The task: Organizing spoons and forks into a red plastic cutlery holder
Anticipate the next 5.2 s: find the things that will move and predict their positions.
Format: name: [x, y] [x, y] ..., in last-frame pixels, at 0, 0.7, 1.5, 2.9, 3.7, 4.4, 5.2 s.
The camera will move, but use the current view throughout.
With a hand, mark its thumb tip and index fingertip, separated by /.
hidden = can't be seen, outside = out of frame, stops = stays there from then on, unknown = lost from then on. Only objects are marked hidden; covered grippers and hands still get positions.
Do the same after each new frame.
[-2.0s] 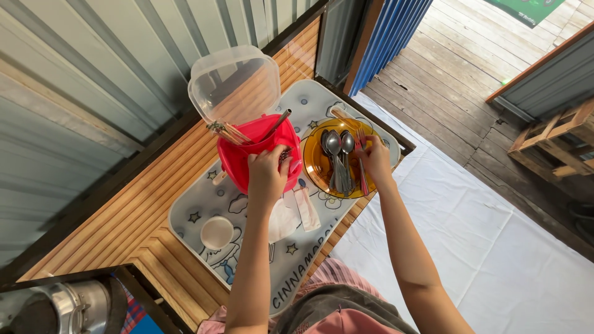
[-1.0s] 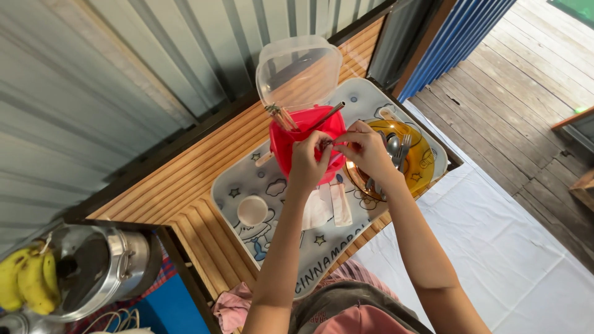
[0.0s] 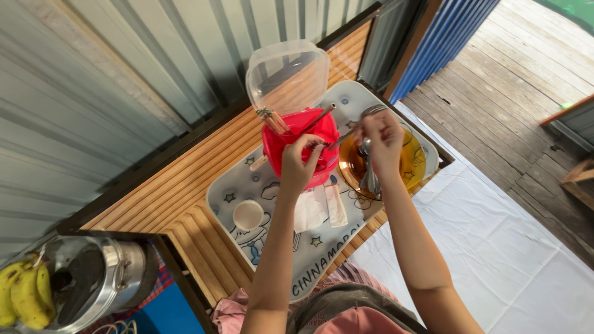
metal fork: [354, 128] [397, 164] [395, 159] hidden hidden hidden hidden
metal fork: hidden [322, 143] [327, 139] [399, 163] hidden hidden hidden
metal fork: hidden [318, 145] [312, 142] [323, 132] [412, 153] [400, 167] [399, 160]
left hand: [321, 144]/[320, 142] [325, 144]/[322, 143] [317, 142]/[317, 136] [301, 125]/[309, 115] [396, 163]/[387, 136] [390, 189]/[390, 173] [322, 118]/[322, 108]
right hand: [362, 120]/[362, 125] [399, 157]/[407, 149] [325, 148]/[329, 139] [398, 161]/[413, 148] [416, 173]/[416, 165] [396, 181]/[402, 167] [349, 155]/[348, 146]

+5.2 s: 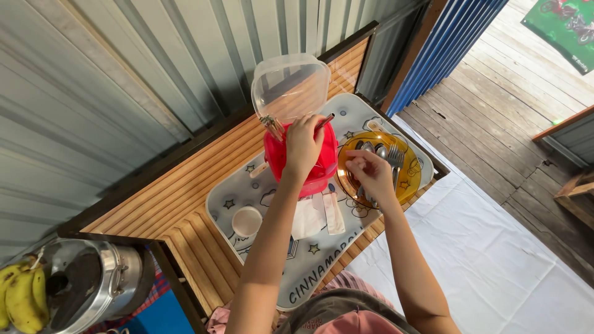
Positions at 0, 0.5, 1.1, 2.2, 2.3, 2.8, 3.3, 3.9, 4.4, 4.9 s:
metal straw: [322, 123] [322, 130] [376, 177] [391, 177] [392, 178] [389, 173] stops
bundle of wrapped chopsticks: [273, 127] [273, 127] [273, 127] [273, 127] [273, 127] [273, 127] [273, 127] [280, 122] [357, 113] [395, 202]
left hand: [323, 127]/[323, 118] [316, 135]/[320, 124] [361, 170]/[373, 160] [370, 207]/[363, 188] [370, 207]/[362, 188] [367, 199]/[368, 185] [266, 159]/[260, 149] [270, 131]/[266, 118] [304, 146]/[291, 121] [353, 204]/[350, 191]
right hand: [348, 163]/[347, 154] [329, 145]/[331, 118] [357, 167]/[359, 147] [385, 178]/[393, 165] [385, 179]/[393, 165] [377, 164]/[381, 150] [332, 154]/[333, 140] [279, 138]/[284, 128] [355, 110]/[356, 105] [422, 203]/[421, 202]

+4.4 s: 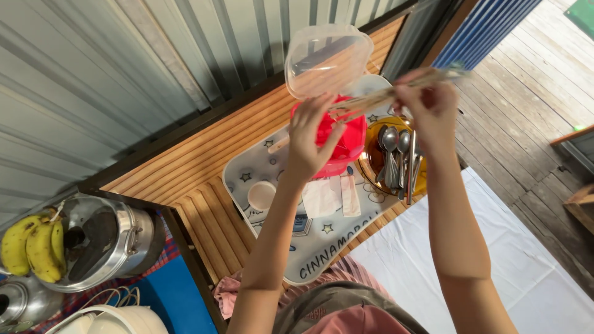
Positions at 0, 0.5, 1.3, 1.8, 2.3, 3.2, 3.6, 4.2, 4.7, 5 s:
bundle of wrapped chopsticks: [394, 93] [421, 190] [404, 209] [387, 186] stops
pink plastic spoon: hidden hidden hidden hidden hidden hidden [356, 145] [421, 135] [387, 163] [383, 168]
narrow white paper packet: [350, 196] [354, 190] [359, 184] [358, 189] [359, 187] [355, 199] stops
left hand: [338, 122]/[329, 94] [378, 188]/[376, 175] [370, 198]/[366, 186] [370, 198]/[367, 183] [371, 192]/[372, 178] [315, 154]/[309, 154] [308, 91]/[297, 85] [304, 92]/[287, 88] [311, 96]/[305, 78] [310, 98]/[300, 77]
right hand: [396, 89]/[397, 83] [449, 193]/[447, 192] [424, 229]/[425, 226] [397, 203]/[403, 201] [388, 205]/[398, 200] [390, 162]/[398, 149] [362, 148]/[369, 123] [453, 123]/[449, 124] [387, 150]/[396, 137] [378, 154]/[385, 139]

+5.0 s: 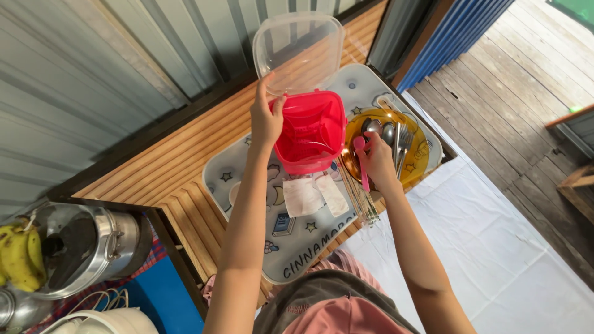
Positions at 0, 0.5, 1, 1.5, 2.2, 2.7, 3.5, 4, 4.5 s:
red plastic cutlery holder with clear lid: [307, 130] [305, 133] [305, 133] [309, 136] [308, 139] [310, 138] stops
red plastic divider insert: [307, 127] [306, 133] [306, 133] [309, 136] [308, 139] [310, 138] stops
pink plastic spoon: [362, 163] [323, 176] stops
left hand: [282, 95]/[271, 74] [275, 107]/[259, 80] [272, 109]/[258, 83] [276, 115]/[265, 98] [276, 118]/[263, 99] [277, 117]/[263, 98] [282, 118]/[277, 108] stops
right hand: [357, 150]/[364, 135] [320, 175]/[316, 163] [300, 175]/[302, 158] [299, 186]/[304, 166] [292, 184]/[305, 168] [303, 179]/[303, 168] [299, 181]/[304, 168] [297, 184]/[305, 169] [298, 178]/[303, 168]

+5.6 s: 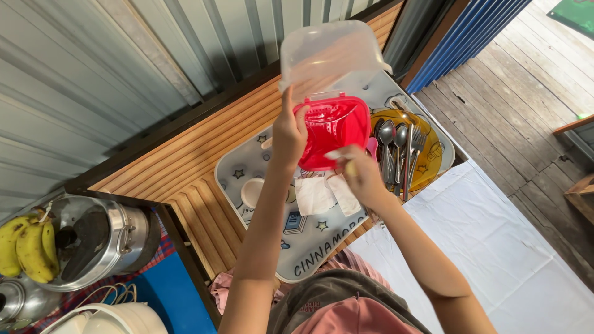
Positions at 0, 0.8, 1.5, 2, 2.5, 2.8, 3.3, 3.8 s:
red plastic cutlery holder with clear lid: [330, 132] [334, 131] [328, 126] [318, 129] [313, 131] [312, 130] [311, 132] [312, 136]
red plastic divider insert: [330, 132] [334, 131] [328, 126] [318, 126] [313, 126] [312, 125] [310, 126] [302, 124]
small pale plastic utensil: [342, 161] [388, 143] [386, 148] hidden hidden hidden hidden hidden
left hand: [301, 107]/[290, 84] [306, 107]/[293, 87] [299, 100]/[282, 71] [296, 93]/[288, 75] [307, 152]/[289, 106] [305, 149]/[288, 107] [308, 146]/[282, 97] [309, 153]/[274, 112]
right hand: [343, 170]/[332, 159] [389, 150]/[393, 131] [375, 145]/[380, 129] [332, 143]/[340, 114] [330, 148]/[325, 105] [329, 148]/[323, 106] [327, 147]/[322, 105] [323, 143]/[321, 101]

